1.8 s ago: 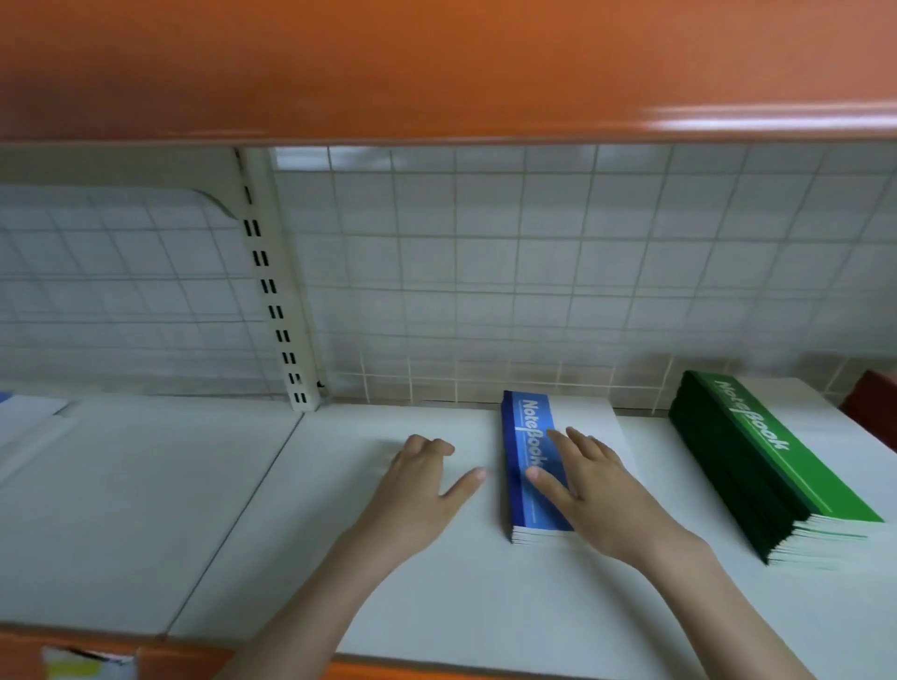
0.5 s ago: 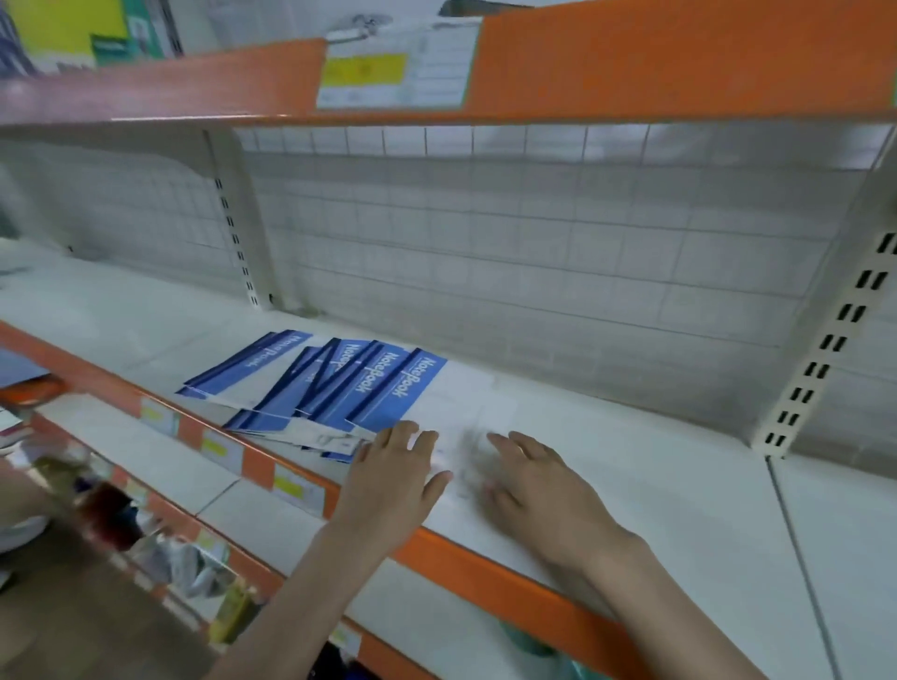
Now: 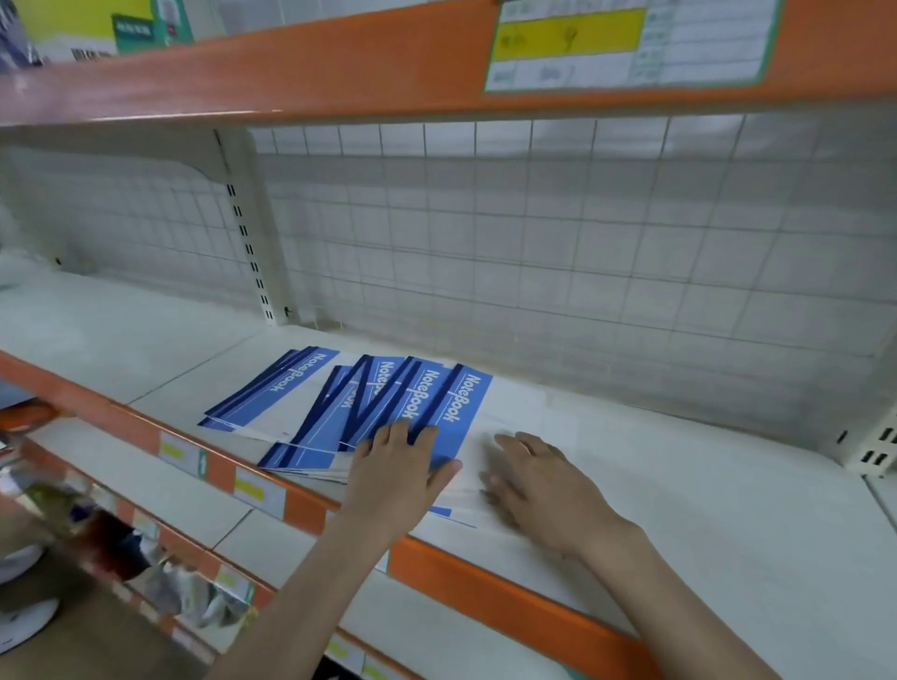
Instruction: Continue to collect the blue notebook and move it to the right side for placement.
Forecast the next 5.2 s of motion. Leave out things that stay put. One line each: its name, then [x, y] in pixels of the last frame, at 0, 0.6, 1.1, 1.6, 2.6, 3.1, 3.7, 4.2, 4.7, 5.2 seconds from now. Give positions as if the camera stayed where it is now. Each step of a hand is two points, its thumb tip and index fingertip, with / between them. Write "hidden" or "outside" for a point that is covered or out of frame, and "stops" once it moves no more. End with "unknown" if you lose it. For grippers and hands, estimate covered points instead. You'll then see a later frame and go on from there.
bunch of blue and white notebooks: [484, 433] [514, 430] [518, 421] [501, 421] [498, 420] [518, 385] [509, 397] [529, 421] [715, 500] outside
left hand: [458, 455]/[435, 419] [477, 429]/[464, 408] [450, 432]/[390, 394] [447, 412]/[454, 408] [450, 378]/[464, 405] [475, 410]/[471, 371] [499, 417]/[473, 400] [526, 415]/[510, 412] [686, 447]/[689, 475] outside
right hand: [487, 468]/[491, 426] [454, 489]/[483, 410] [491, 445]/[487, 393] [449, 469]/[470, 399] [461, 452]/[473, 401] [550, 394]/[545, 393] [516, 408]/[510, 393] [572, 395]/[561, 408] [813, 495]/[807, 528] outside

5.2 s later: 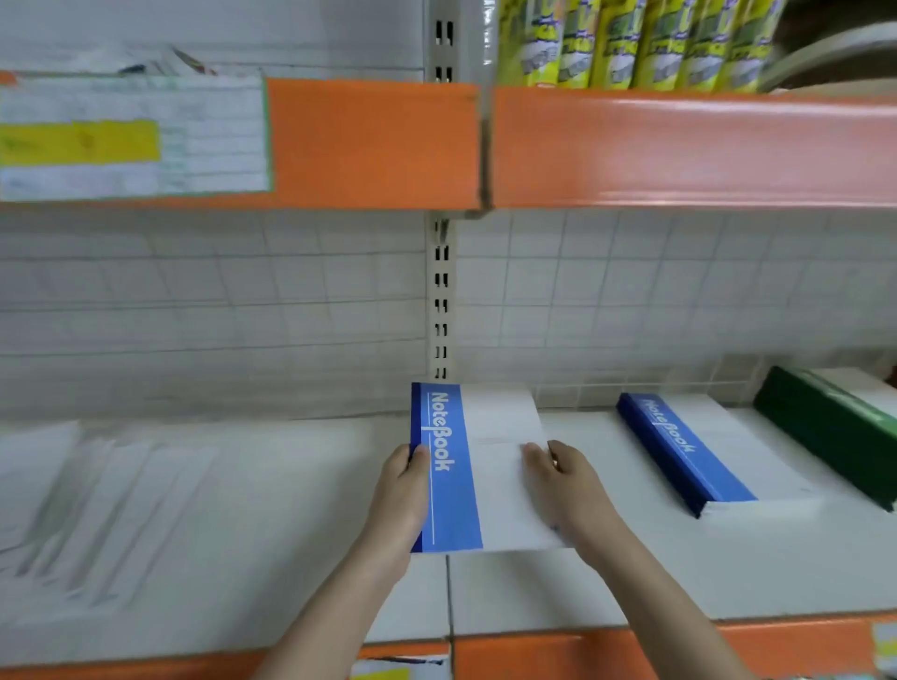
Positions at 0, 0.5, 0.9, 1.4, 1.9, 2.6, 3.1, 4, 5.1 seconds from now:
bunch of blue and white notebooks: [481, 467] [636, 461] [724, 433] [733, 441] [732, 445] [734, 444] [732, 444] [739, 441] hidden
left hand: [419, 444]/[432, 466] [558, 442]/[573, 461] [632, 427]/[653, 448] [658, 433]/[667, 440] [654, 436]/[645, 447] [654, 431]/[663, 457] [654, 432]/[665, 457] [606, 447]/[589, 438] [105, 534]/[131, 512]
right hand: [532, 442]/[544, 470] [662, 436]/[684, 465] [735, 416]/[771, 441] [747, 424]/[768, 450] [746, 427]/[784, 453] [737, 430]/[757, 452] [737, 429]/[745, 451] [657, 435]/[644, 416] [127, 534]/[136, 494]

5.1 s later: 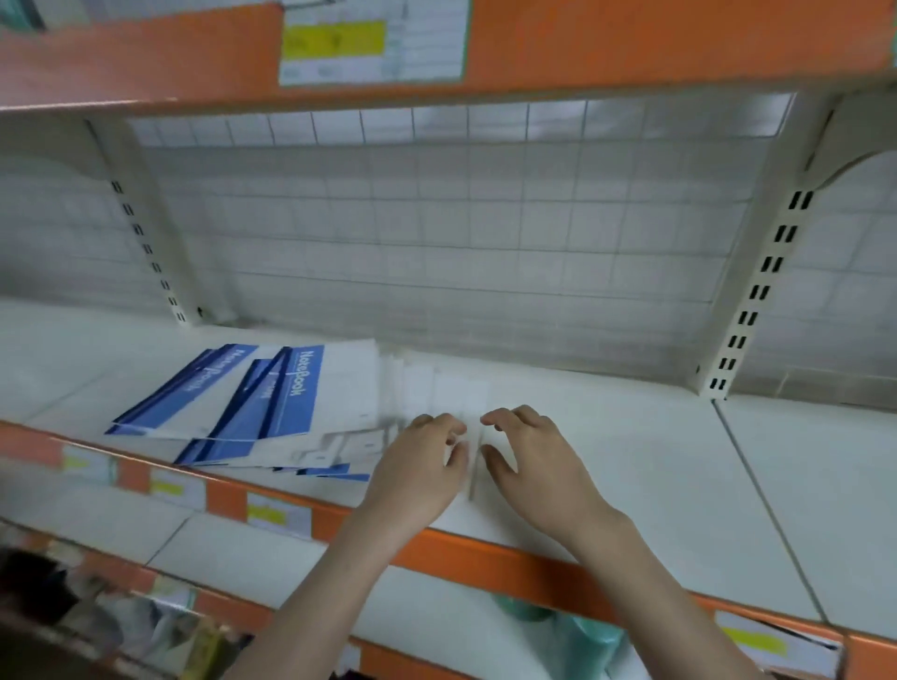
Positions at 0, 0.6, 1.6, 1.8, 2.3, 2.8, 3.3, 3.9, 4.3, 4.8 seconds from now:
bunch of blue and white notebooks: [325, 388] [325, 388] [343, 369] [348, 366] [350, 380] [348, 371] [338, 376] [320, 392] [304, 329] [314, 349]
left hand: [462, 435]/[468, 421] [311, 397]/[275, 384] [302, 367]/[293, 351] [283, 349]/[302, 350] [310, 399]/[295, 371] [271, 378]/[267, 364] [299, 408]/[252, 392] [296, 394]/[297, 377] [255, 352]/[240, 316] [265, 373]/[258, 347]
right hand: [484, 439]/[478, 407] [348, 396]/[345, 374] [284, 424]/[313, 357] [337, 399]/[326, 347] [333, 396]/[320, 355] [331, 396]/[318, 350] [303, 396]/[302, 354] [277, 400]/[286, 372] [330, 353]/[331, 358] [336, 364]/[323, 354]

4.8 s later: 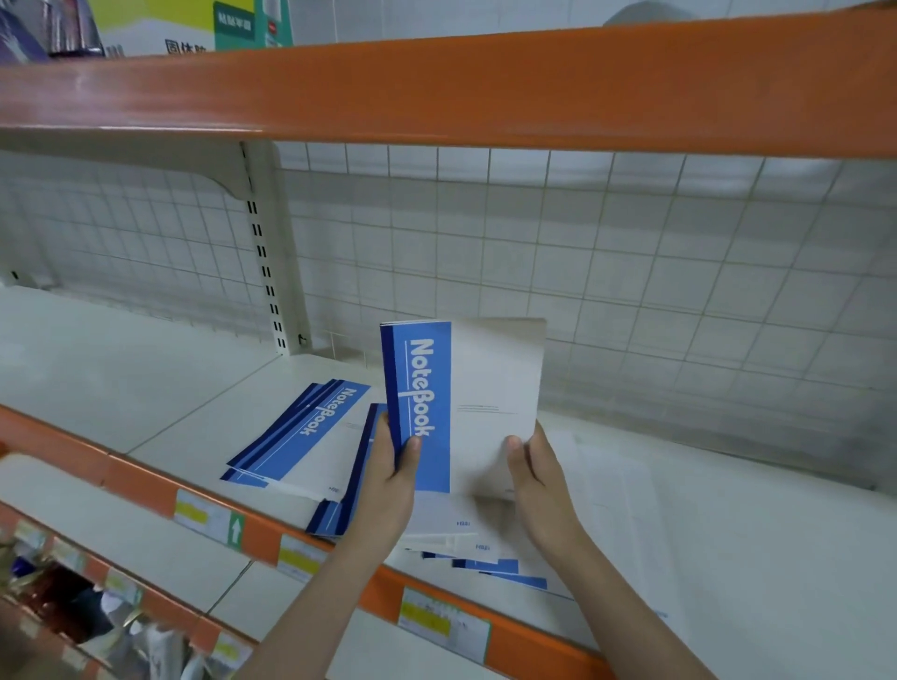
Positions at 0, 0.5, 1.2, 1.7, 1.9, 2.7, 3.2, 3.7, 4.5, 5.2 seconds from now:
bunch of blue and white notebooks: [462, 407] [516, 479] [722, 542] outside outside outside outside outside outside outside
left hand: [420, 434]/[411, 401] [474, 459]/[483, 470] [693, 517]/[711, 528] outside outside outside outside outside outside outside
right hand: [507, 433]/[493, 419] [581, 477]/[573, 487] [868, 566]/[870, 591] outside outside outside outside outside outside outside

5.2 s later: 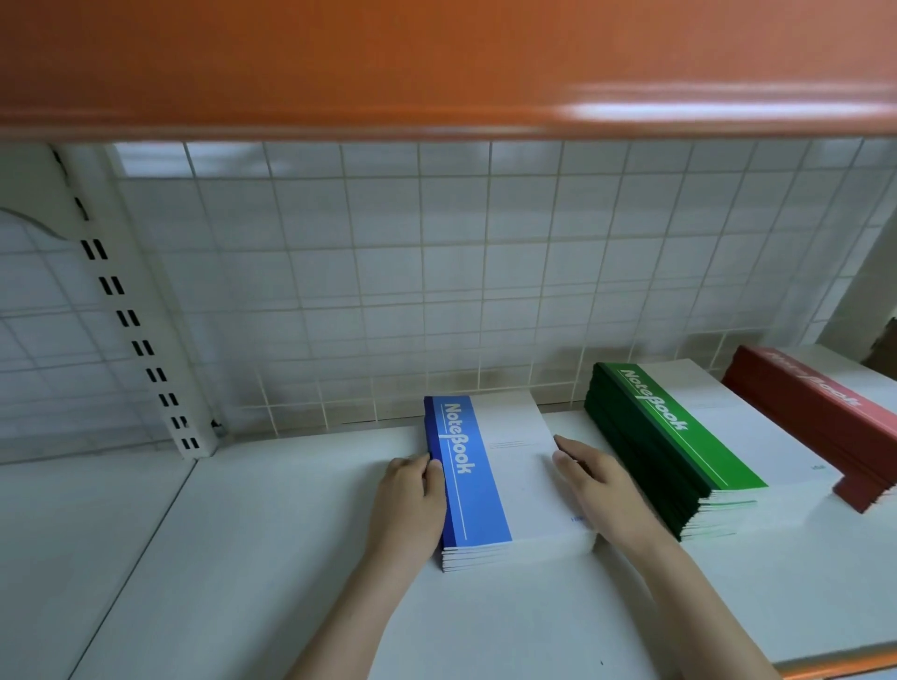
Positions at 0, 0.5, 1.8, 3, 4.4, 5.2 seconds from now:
bunch of blue and white notebooks: [503, 470] [504, 468] [479, 447] [479, 447] hidden hidden
left hand: [428, 457]/[432, 489] [425, 464]/[433, 494] [455, 467]/[435, 450] outside outside outside
right hand: [556, 450]/[541, 436] [556, 463]/[530, 445] [527, 443]/[540, 401] outside outside outside

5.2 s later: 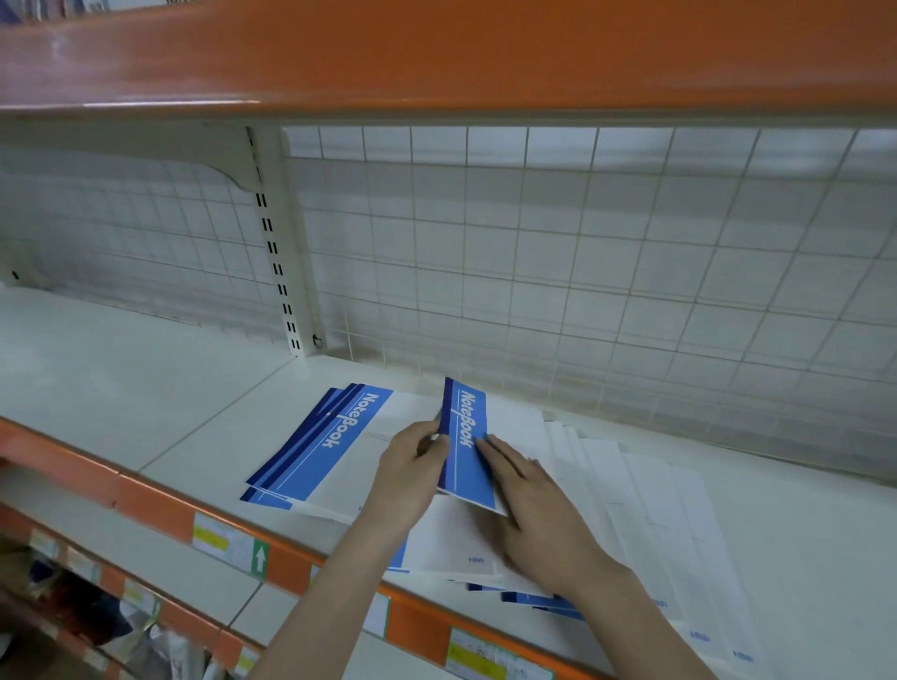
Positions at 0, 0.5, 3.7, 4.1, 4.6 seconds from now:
bunch of blue and white notebooks: [493, 454] [459, 437] [430, 441] [434, 386] [440, 402]
left hand: [440, 433]/[455, 427] [423, 464]/[386, 428] [397, 434]/[411, 427] [386, 411]/[387, 380] [408, 414]/[406, 397]
right hand: [479, 498]/[476, 429] [449, 472]/[440, 406] [375, 497]/[402, 419] [457, 405]/[471, 373] [477, 405]/[474, 391]

